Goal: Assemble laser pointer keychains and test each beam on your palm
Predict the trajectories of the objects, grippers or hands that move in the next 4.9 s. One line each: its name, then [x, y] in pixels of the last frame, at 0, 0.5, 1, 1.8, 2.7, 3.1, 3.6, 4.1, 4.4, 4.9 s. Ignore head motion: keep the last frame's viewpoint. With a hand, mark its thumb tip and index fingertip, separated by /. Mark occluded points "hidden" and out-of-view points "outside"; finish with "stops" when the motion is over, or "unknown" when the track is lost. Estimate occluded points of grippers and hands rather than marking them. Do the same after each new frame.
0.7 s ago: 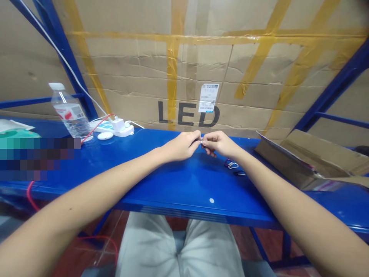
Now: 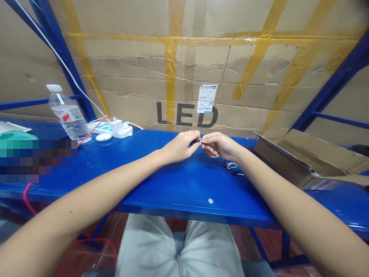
purple end cap with key ring: [201, 142] [201, 144] [202, 143] hidden hidden [197, 136] [196, 136] [198, 136] [197, 137] hidden
purple carabiner: [226, 163] [226, 163] [226, 163] [204, 156] [201, 141] [201, 138] hidden hidden hidden hidden
left hand: [199, 143]/[199, 145] [199, 144]/[197, 146] [198, 144]/[199, 146] [193, 143]/[196, 142] [194, 143]/[198, 143] [194, 139]/[197, 142] [197, 138]/[196, 140] [197, 139]/[197, 139] [197, 139]/[197, 139] [194, 139]/[196, 133]
right hand: [202, 142]/[204, 146] [200, 146]/[205, 150] [202, 145]/[203, 149] [208, 153]/[204, 154] [199, 145]/[201, 141] [201, 136]/[199, 137] [196, 136]/[199, 140] [197, 137]/[203, 139] [197, 137]/[203, 139] [203, 136]/[204, 140]

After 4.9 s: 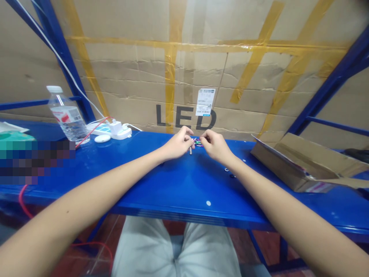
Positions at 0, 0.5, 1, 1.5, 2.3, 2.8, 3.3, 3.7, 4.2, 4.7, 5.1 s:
left hand: [193, 141]/[195, 136] [197, 140]/[195, 140] [196, 140]/[195, 140] [194, 139]/[194, 139] [195, 142]/[199, 137] [177, 112]/[195, 122] [175, 113]/[193, 122] [176, 113]/[193, 124] stops
right hand: [201, 139]/[203, 142] [200, 138]/[201, 143] [201, 138]/[201, 142] [201, 139]/[202, 143] [198, 140]/[195, 145] [200, 139]/[201, 144] stops

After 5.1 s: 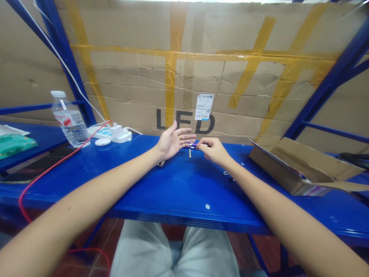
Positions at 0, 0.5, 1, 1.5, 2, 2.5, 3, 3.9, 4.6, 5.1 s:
silver laser pointer: [163, 163] [163, 163] [163, 163] [163, 163] [163, 163] [163, 163] [163, 163] [164, 162] [193, 155] [205, 147]
left hand: [177, 119]/[193, 130] [177, 119]/[193, 130] [189, 127]/[195, 135] [188, 139]/[190, 138] [188, 138]/[189, 137] [188, 137]/[193, 139] [188, 135]/[189, 138] [164, 153]/[165, 155] [173, 158]/[173, 160] [183, 150]/[193, 153]
right hand: [197, 145]/[199, 150] [199, 144]/[201, 149] [196, 143]/[198, 149] [198, 142]/[199, 140] [197, 140]/[196, 139] [200, 142]/[193, 140] [203, 140]/[197, 136] [162, 165]/[160, 163] [197, 159]/[193, 155] [209, 152]/[207, 152]

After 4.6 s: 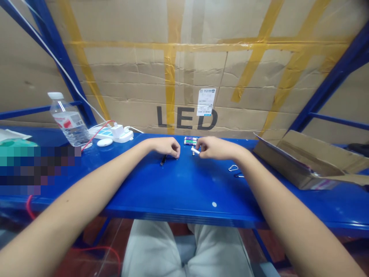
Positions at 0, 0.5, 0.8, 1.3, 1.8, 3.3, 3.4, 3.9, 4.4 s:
silver laser pointer: [196, 152] [208, 144] [207, 144] [207, 145] [207, 145] [202, 155] stops
small stack of button batteries: [193, 149] [193, 149] [193, 149] [187, 149] [187, 150] [191, 163] [192, 164] [192, 164] hidden
left hand: [177, 157]/[177, 158] [186, 147]/[197, 150] [185, 148]/[195, 152] [184, 145]/[194, 148] [181, 146]/[191, 150] [192, 163]/[192, 165] [192, 164]/[193, 166] [190, 162]/[191, 166] [193, 162]/[195, 164]
right hand: [202, 157]/[197, 152] [213, 149]/[211, 149] [213, 150]/[211, 150] [213, 151]/[210, 150] [214, 151]/[211, 151] [210, 161]/[207, 159] stops

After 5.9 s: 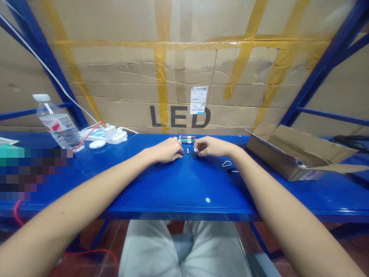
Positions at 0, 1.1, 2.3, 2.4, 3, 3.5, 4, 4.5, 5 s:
silver laser pointer: [196, 149] [195, 149] [192, 151] [190, 150] [176, 130] [181, 134] [182, 138] [183, 142] [187, 142]
silver end cap with key ring: hidden hidden hidden hidden [170, 159] [190, 133] [188, 138] [188, 142] [191, 142]
left hand: [181, 156]/[182, 158] [185, 148]/[190, 150] [188, 148]/[192, 150] [188, 148]/[191, 146] [176, 129]/[179, 127] [182, 136]/[184, 132] [187, 140]/[189, 137] [186, 142]/[187, 142] [188, 142]/[189, 143]
right hand: [201, 156]/[197, 153] [198, 156]/[195, 153] [195, 156]/[192, 153] [193, 155]/[191, 151] [171, 158]/[174, 159] [190, 133]/[192, 134] [189, 138]/[190, 139] [186, 143]/[191, 150] [189, 143]/[196, 149]

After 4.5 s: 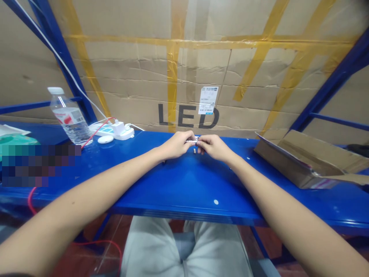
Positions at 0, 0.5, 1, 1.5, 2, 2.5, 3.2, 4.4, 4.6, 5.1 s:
silver laser pointer: [191, 142] [196, 142] [197, 142] [197, 143] [197, 142] [197, 143] [197, 143] [199, 142] stops
left hand: [195, 142]/[195, 142] [198, 142]/[198, 144] [197, 142]/[200, 142] [199, 142]/[197, 144] [198, 144]/[198, 145] [199, 144]/[199, 146] [200, 145]/[196, 151] [201, 141]/[201, 145] [200, 142]/[202, 145] [198, 138]/[199, 141]
right hand: [195, 143]/[199, 150] [198, 143]/[205, 149] [198, 144]/[205, 150] [198, 145]/[205, 150] [200, 143]/[204, 148] [201, 145]/[204, 150] [200, 145]/[207, 152] [202, 143]/[206, 147] stops

